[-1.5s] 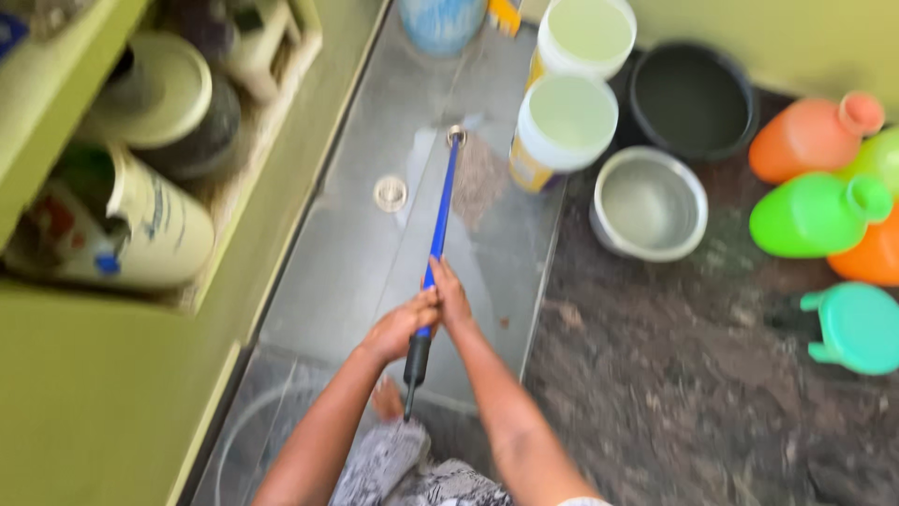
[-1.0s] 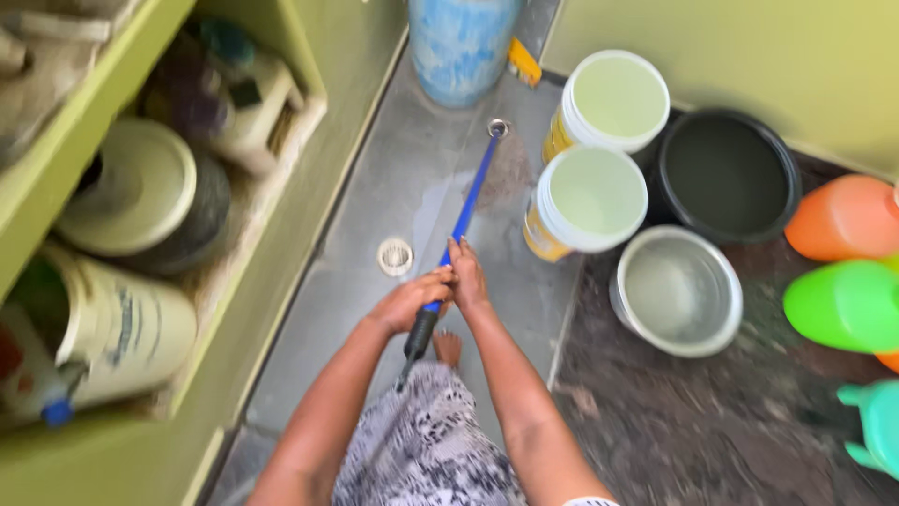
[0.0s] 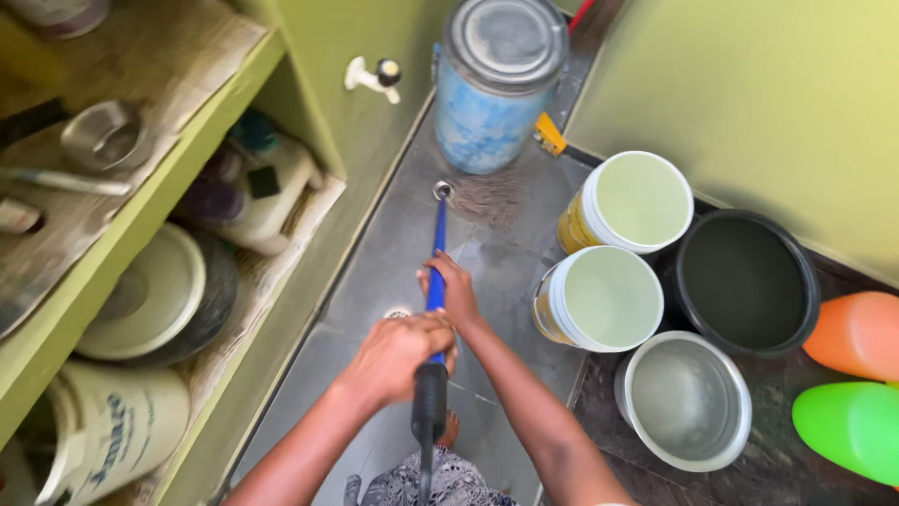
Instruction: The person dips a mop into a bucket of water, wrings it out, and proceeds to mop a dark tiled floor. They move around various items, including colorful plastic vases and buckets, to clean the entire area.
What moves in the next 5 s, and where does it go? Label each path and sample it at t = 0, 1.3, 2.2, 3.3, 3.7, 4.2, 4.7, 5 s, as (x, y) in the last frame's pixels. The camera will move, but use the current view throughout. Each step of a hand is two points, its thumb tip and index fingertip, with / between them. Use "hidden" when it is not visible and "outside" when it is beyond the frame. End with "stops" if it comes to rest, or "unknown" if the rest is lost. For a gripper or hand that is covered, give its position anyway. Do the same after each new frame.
blue-handled string mop: (437, 274) (387, 404) outside (292, 392) outside outside outside outside
left hand: (445, 358)/(440, 349) (321, 483)/(325, 458) outside outside/(252, 504) outside outside outside outside
right hand: (421, 271)/(427, 264) (393, 392)/(392, 385) (352, 495)/(366, 500) (293, 362)/(308, 356) outside outside outside outside

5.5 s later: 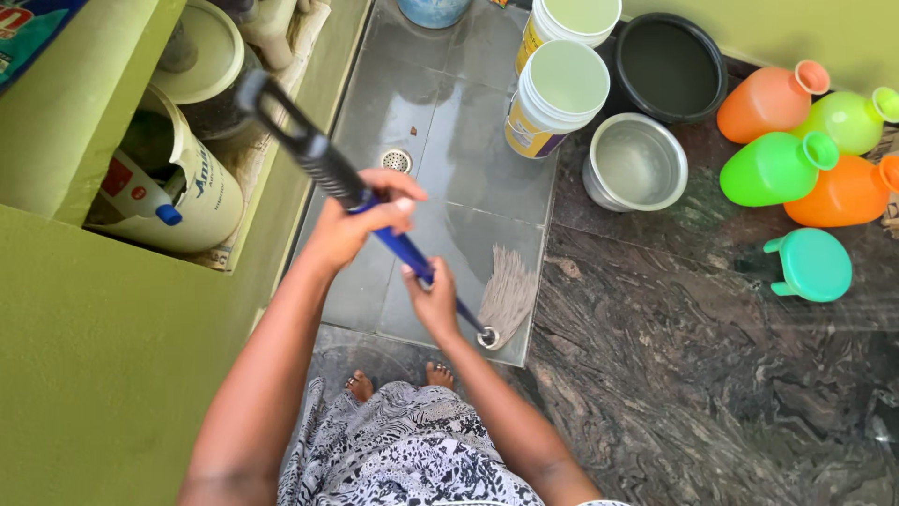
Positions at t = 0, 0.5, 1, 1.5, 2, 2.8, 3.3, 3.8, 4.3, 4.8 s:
blue-handled string mop: (427, 275) (335, 255) (241, 337) (392, 404) (421, 459) outside outside outside outside outside
left hand: (412, 213)/(420, 204) (325, 304)/(317, 302) (179, 386)/(178, 371) (350, 458)/(355, 447) (370, 495)/(378, 485) outside outside outside outside outside
right hand: (404, 268)/(421, 268) (313, 253)/(334, 254) (236, 342)/(246, 333) (377, 387)/(387, 383) (404, 421)/(413, 421) outside outside/(353, 498) outside outside outside

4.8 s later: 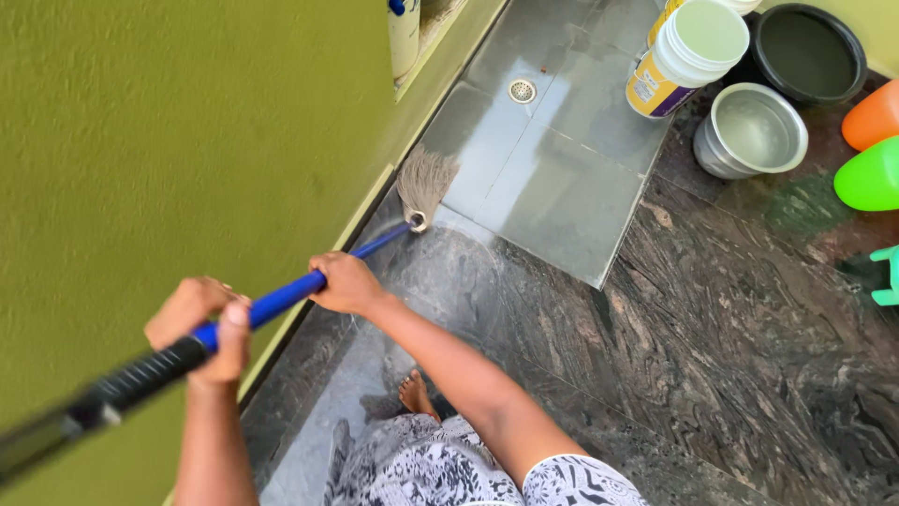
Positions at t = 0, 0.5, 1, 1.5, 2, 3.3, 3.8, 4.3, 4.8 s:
blue-handled string mop: (326, 277) (446, 388) outside (406, 451) (269, 480) outside (364, 436) outside (339, 502)
left hand: (243, 300)/(238, 306) (371, 411)/(365, 416) outside outside outside outside outside outside (191, 497)/(189, 481)
right hand: (301, 287)/(319, 277) (428, 374)/(433, 367) (536, 475)/(553, 485) (382, 417)/(403, 419) (263, 462)/(270, 453) (518, 500)/outside (350, 404)/(363, 406) (222, 489)/(247, 473) (323, 481)/(327, 467)

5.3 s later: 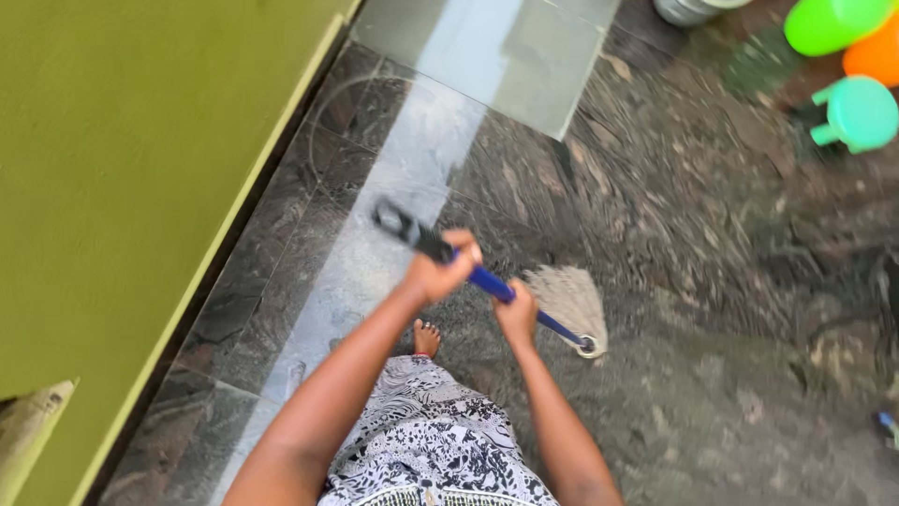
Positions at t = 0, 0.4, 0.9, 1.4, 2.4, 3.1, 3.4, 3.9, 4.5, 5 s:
blue-handled string mop: (508, 294) (392, 372) (123, 447) (187, 495) outside outside outside outside outside outside
left hand: (475, 253)/(469, 260) (317, 405)/(322, 400) outside outside outside outside outside outside outside outside
right hand: (494, 294)/(504, 295) (389, 345)/(401, 356) (132, 419)/(154, 414) (179, 473)/(188, 462) outside outside outside outside outside outside

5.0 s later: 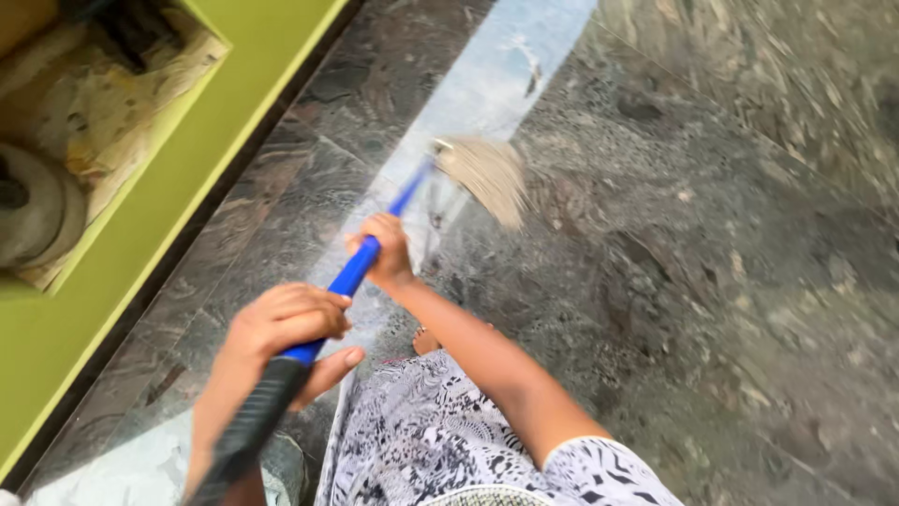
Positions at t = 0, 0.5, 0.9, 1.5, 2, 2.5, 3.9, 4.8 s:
blue-handled string mop: (374, 243) (256, 240) (409, 317) outside outside (208, 487) outside outside
left hand: (359, 345)/(338, 334) (160, 280)/(165, 275) (304, 318)/(317, 321) outside outside outside outside outside
right hand: (350, 237)/(366, 241) (245, 243)/(256, 237) (391, 299)/(396, 295) (598, 478)/(610, 480) (372, 451)/(380, 456) (224, 447)/(224, 435) outside outside

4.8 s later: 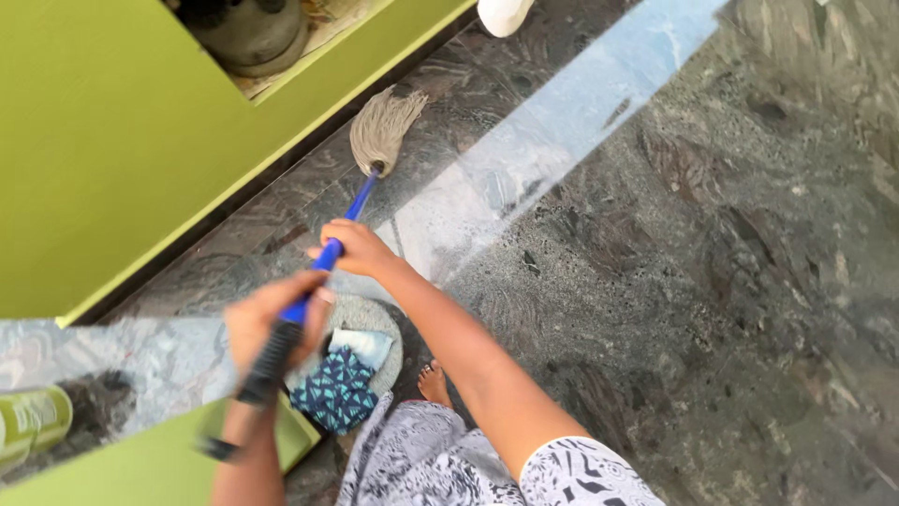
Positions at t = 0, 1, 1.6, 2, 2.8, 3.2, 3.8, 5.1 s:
blue-handled string mop: (337, 245) outside (459, 390) (273, 334) (398, 364) outside outside outside
left hand: (327, 294)/(320, 276) outside/(590, 501) (399, 465)/(395, 457) (260, 432)/(257, 426) (332, 271)/(344, 284) (661, 495)/(648, 490) outside outside
right hand: (319, 256)/(334, 246) (580, 480)/(594, 483) (439, 353)/(449, 366) (255, 332)/(275, 328) (377, 351)/(392, 347) (584, 502)/(593, 505) outside/(421, 500) outside

